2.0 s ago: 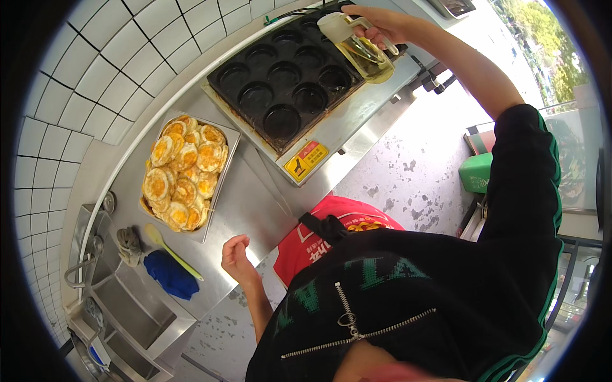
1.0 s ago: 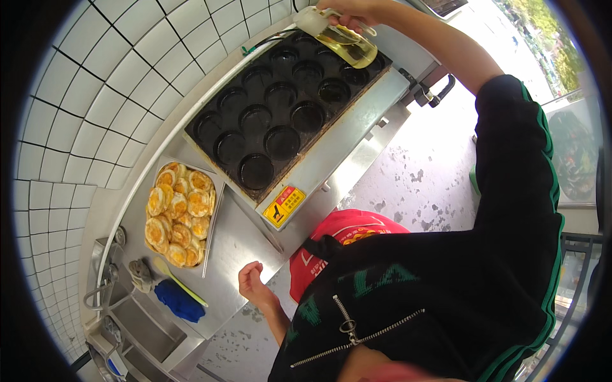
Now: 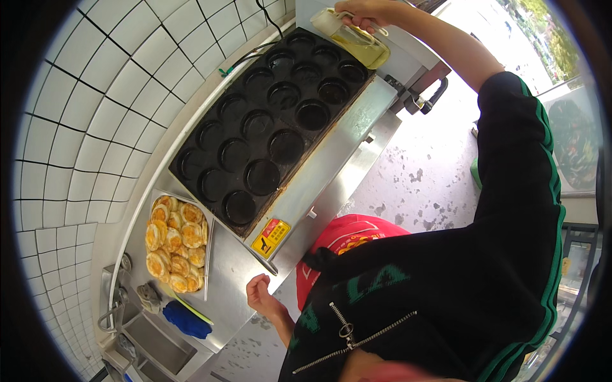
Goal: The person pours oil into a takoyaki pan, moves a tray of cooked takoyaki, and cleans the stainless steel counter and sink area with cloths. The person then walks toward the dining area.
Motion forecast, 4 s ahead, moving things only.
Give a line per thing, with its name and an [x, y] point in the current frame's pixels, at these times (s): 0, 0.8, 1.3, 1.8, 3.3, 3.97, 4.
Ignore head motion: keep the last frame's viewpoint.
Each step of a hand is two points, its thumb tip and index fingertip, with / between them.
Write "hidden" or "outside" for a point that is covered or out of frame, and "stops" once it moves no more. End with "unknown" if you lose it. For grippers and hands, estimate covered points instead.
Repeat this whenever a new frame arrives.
clear oil bottle with white lid: [354, 40] [386, 57] [394, 90] [378, 83] [298, 80] [206, 157] [201, 161]
left hand: [259, 280]/[261, 278] [276, 287]/[278, 284] [291, 295]/[292, 292] [298, 311]/[298, 309] [280, 317]/[283, 314] [251, 342]/[252, 340] [250, 343]/[251, 340]
right hand: [333, 6]/[344, 24] [377, 22]/[388, 38] [391, 62]/[404, 77] [365, 47]/[386, 71] [271, 53]/[293, 68] [153, 161]/[179, 165] [150, 166]/[176, 170]

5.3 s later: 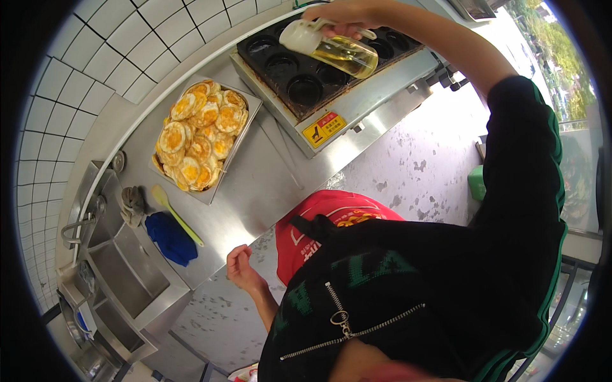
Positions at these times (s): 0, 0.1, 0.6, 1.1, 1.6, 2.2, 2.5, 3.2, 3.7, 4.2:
clear oil bottle with white lid: [333, 50] [344, 42] [355, 43] [186, 70] [124, 163] [139, 158] stops
metal tray of fried eggs: [202, 137] [202, 137] [202, 137] [202, 137] [202, 137] [202, 137] [202, 137] [204, 154] [208, 187] [222, 224]
left hand: [241, 251]/[244, 248] [246, 251]/[249, 248] [274, 285]/[276, 282] [229, 312]/[229, 309] [167, 267]/[145, 264] [141, 248]/[136, 238] [153, 207]/[157, 200] [155, 207]/[168, 199] [172, 250]/[184, 241] [205, 301]/[216, 295]
right hand: [309, 17]/[329, 33] [333, 5]/[349, 26] [342, 7]/[342, 22] [129, 76]/[149, 91] [102, 186]/[106, 191] [121, 159]/[122, 152] [187, 88]/[194, 87] [174, 103]/[190, 107] [161, 149]/[180, 149] [177, 207]/[196, 201]

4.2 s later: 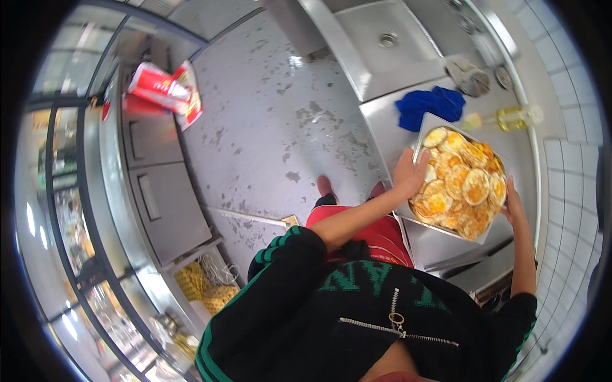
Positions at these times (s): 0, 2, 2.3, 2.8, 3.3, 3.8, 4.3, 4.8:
metal tray of fried eggs: [457, 181] [200, 176] [162, 180] [126, 210] [117, 236] [114, 246] [118, 253] [122, 255]
left hand: [426, 151]/[417, 158] [161, 207]/[172, 212] [146, 217]/[154, 215] [126, 240]/[130, 234] [123, 256]/[124, 251] [121, 258]/[123, 253] [124, 258]/[125, 253] [126, 256]/[128, 252]
right hand: [509, 177]/[496, 185] [170, 136]/[196, 141] [132, 151]/[149, 149] [105, 194]/[114, 190] [102, 228]/[109, 222] [106, 248]/[112, 242] [115, 259]/[119, 252] [121, 261]/[124, 254]

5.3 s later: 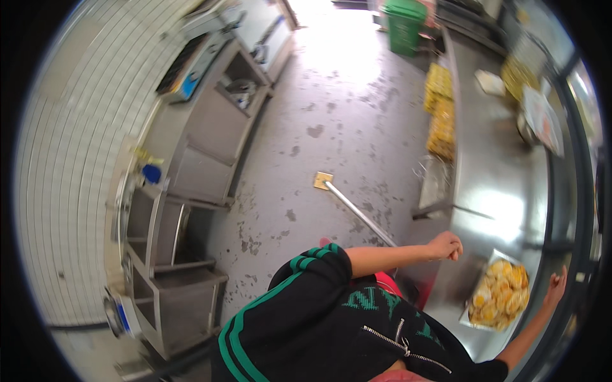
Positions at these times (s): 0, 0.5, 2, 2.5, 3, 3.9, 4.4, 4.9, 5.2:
blue cloth: [151, 173] [151, 173] [149, 172] [133, 187] [133, 175] [141, 168] stops
stained gray-beige rag: hidden [143, 178] [143, 178] [141, 177] [152, 116] [156, 120] [156, 126] [161, 118] [161, 118]
light green silicone brush: hidden [121, 180] [136, 155] [134, 149] [134, 149] [135, 136] [144, 128] [143, 132] [144, 135]
left hand: [457, 244]/[456, 252] [227, 170]/[240, 164] [138, 169]/[136, 170] [121, 180]/[124, 177] [125, 168]/[124, 168] [140, 142]/[137, 140] [147, 134]/[145, 132] [148, 143]/[148, 143] [147, 142]/[143, 141]
right hand: [560, 271]/[562, 263] [208, 179]/[206, 173] [145, 156]/[144, 152] [136, 171]/[133, 171] [144, 118]/[145, 117] [151, 118]/[148, 117] [155, 121]/[151, 123] [165, 110]/[162, 108] [163, 112]/[162, 108]

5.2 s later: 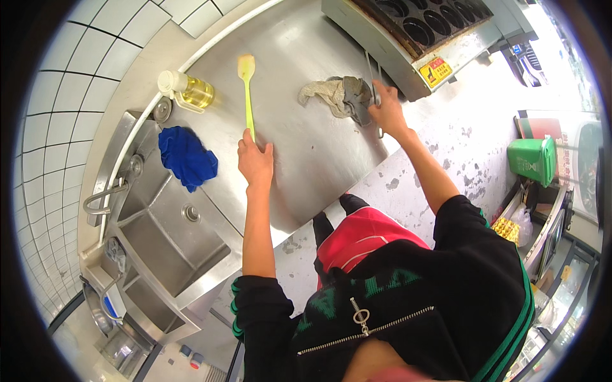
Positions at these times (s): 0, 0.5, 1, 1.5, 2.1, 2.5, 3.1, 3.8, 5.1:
stained gray-beige rag: [338, 97] [338, 97] [336, 77] [334, 159] [352, 184] [477, 80] [339, 29] [386, 19] [346, 141]
metal tongs: [375, 91] [294, 57] [266, 93] stops
left hand: [266, 146]/[248, 131] [260, 136]/[252, 125] [302, 176]/[302, 169] [334, 187]/[347, 176] [355, 181]/[370, 172] [349, 162]/[365, 151] [331, 134]/[340, 120] [335, 150]/[347, 140] [338, 206]/[352, 201]
right hand: [375, 106]/[372, 83] [296, 87]/[299, 65] [331, 67]/[318, 55] [336, 167]/[325, 167] [361, 184]/[351, 183] [486, 73]/[480, 64] [333, 27]/[328, 14] [398, 27]/[387, 14] [351, 147]/[343, 140]

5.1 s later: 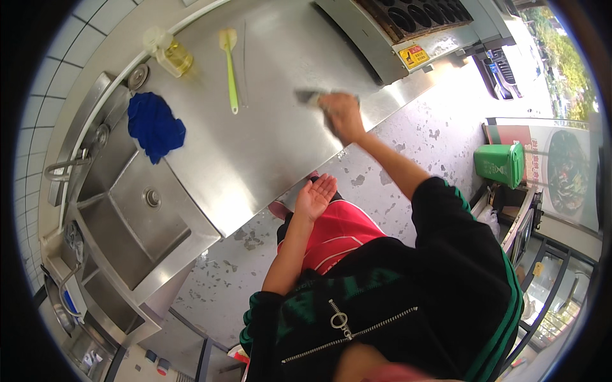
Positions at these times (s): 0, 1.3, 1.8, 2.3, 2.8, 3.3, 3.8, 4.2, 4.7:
stained gray-beige rag: [323, 107] [87, 241] [80, 210] [88, 202] [86, 199] [100, 208] [102, 209] [104, 212] [98, 195]
left hand: [309, 179]/[325, 174] [80, 246]/[84, 236] [78, 213]/[84, 211] [77, 202]/[73, 193] [86, 207]/[96, 201] [80, 214]/[89, 196] [100, 201]/[106, 198] [99, 208]/[110, 207] [85, 197]/[84, 193]
right hand: [329, 111]/[321, 102] [70, 182]/[65, 186] [78, 185]/[70, 187] [84, 193]/[86, 191] [79, 211]/[82, 205] [92, 181]/[102, 178] [97, 216]/[100, 216] [102, 215]/[105, 216] [114, 193]/[110, 179]

